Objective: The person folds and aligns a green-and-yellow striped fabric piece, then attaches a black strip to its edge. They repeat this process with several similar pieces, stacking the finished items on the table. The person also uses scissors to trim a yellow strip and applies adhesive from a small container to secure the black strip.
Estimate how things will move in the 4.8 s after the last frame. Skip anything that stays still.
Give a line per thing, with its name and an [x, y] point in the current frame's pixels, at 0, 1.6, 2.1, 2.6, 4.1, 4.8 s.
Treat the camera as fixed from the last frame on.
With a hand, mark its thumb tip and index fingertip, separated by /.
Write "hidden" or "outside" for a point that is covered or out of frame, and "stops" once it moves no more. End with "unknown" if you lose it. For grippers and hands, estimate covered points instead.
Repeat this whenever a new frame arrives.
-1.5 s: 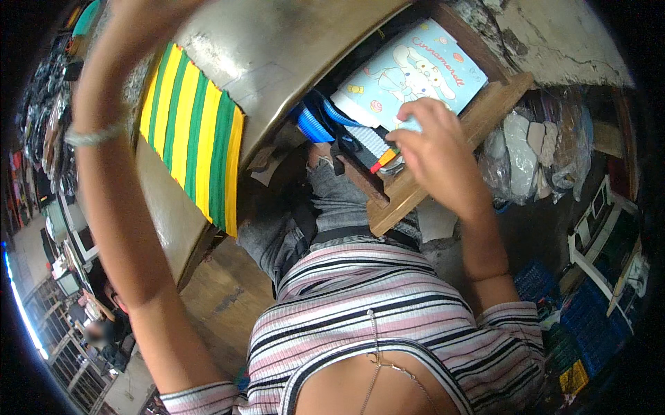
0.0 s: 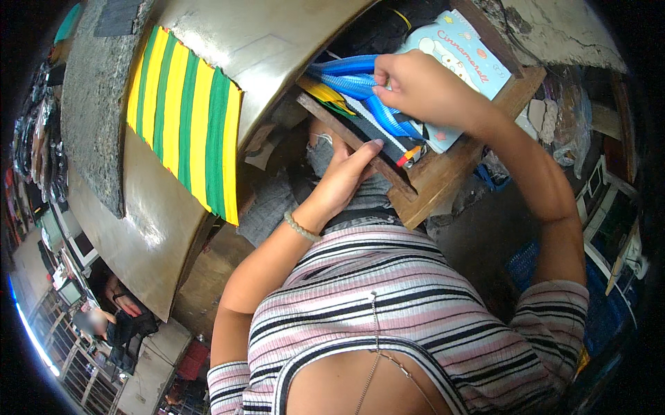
wooden drawer: [436, 130] [437, 123] [439, 125] [442, 114] stops
blue webbing straps: [359, 85] [329, 75] stops
bunch of green and yellow strips: [327, 96] [358, 69] [390, 75] [384, 98] [377, 101] [357, 106]
left hand: [374, 140]/[365, 123] [375, 138]/[364, 120] [377, 138]/[362, 127] [344, 108]/[347, 92] [321, 120]/[308, 102] outside
right hand: [373, 91]/[379, 81] [352, 86]/[347, 70] [402, 87]/[387, 81] [378, 110]/[365, 99] [367, 109]/[356, 86] [482, 171]/[479, 166]

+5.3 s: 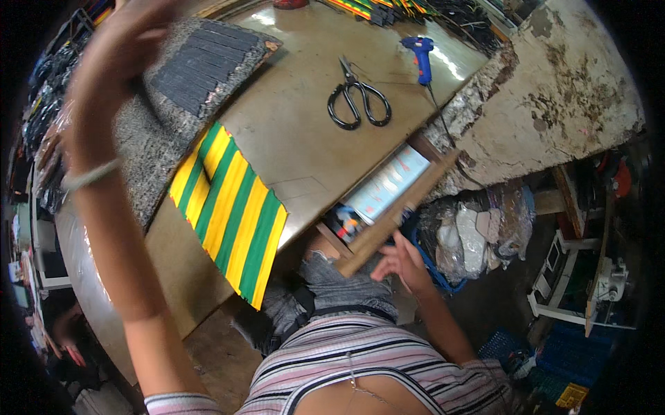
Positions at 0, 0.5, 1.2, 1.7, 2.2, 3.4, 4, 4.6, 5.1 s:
black webbing strip: [149, 104] [132, 155] [122, 210] [149, 141] [146, 136] [171, 120] [173, 118] [159, 118] [159, 118]
black webbing strip: hidden hidden [118, 155] [173, 107] [174, 108] [163, 108] stops
right hand: [398, 240]/[385, 232] [358, 189]/[352, 187] [194, 191]/[205, 193] [194, 124]/[201, 129] [192, 124]/[200, 130] [182, 133]/[187, 123] [184, 132]/[189, 130] [265, 16]/[266, 21] [291, 2]/outside

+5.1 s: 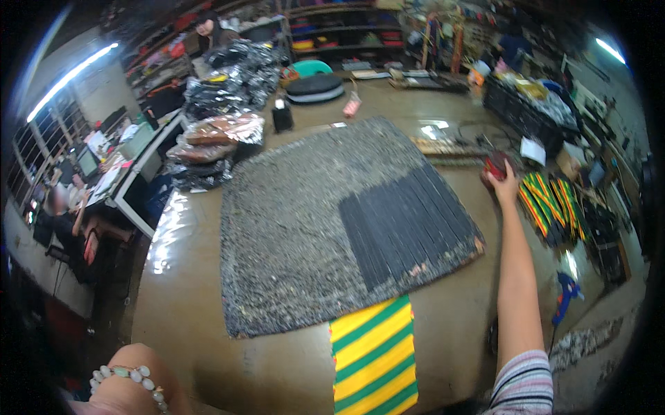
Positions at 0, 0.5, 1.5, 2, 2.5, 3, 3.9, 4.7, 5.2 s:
red adhesive can: [497, 168] [470, 139] [277, 207] [277, 207] [277, 207] [277, 207] [277, 207] [285, 203] [297, 258]
round can lid: [501, 162] [473, 130] [273, 192] [273, 192] [273, 192] [273, 192] [273, 192] [281, 181] [295, 236]
white toothbrush: hidden [66, 176] [73, 289] [121, 367] [313, 279] [288, 241] [267, 271] [409, 258] [362, 213]
right hand: [489, 174]/[506, 158] [464, 154]/[475, 132] [351, 306]/[338, 276] [245, 394]/[227, 374] [333, 320]/[333, 338] [286, 265]/[287, 265] [271, 281]/[260, 270] [427, 288]/[393, 294] [368, 234]/[345, 248]

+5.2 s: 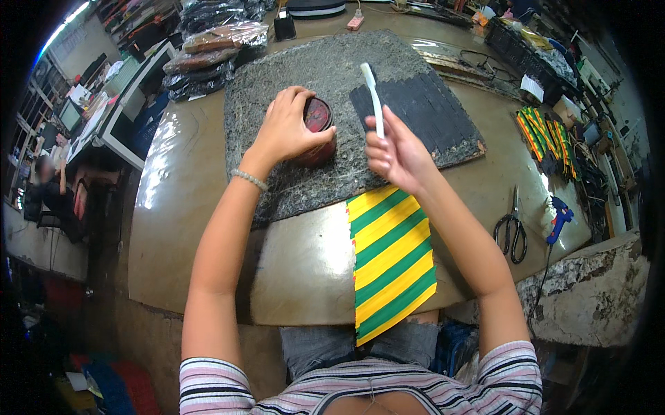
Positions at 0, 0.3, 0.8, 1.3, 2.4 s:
red adhesive can: [313, 137] [310, 134] [307, 133] [299, 139] [270, 159]
round can lid: [312, 114] [304, 109] [243, 142] [232, 157] [232, 157]
white toothbrush: [375, 101] [343, 91] [350, 81] [367, 144] [318, 182]
left hand: [330, 131]/[310, 95] [321, 121]/[301, 86] [236, 127]/[209, 120] [318, 169]/[264, 119] [312, 182]/[232, 154]
right hand: [388, 111]/[365, 122] [333, 96]/[333, 108] [367, 101]/[359, 90] [409, 189]/[388, 155] [347, 198]/[328, 190]

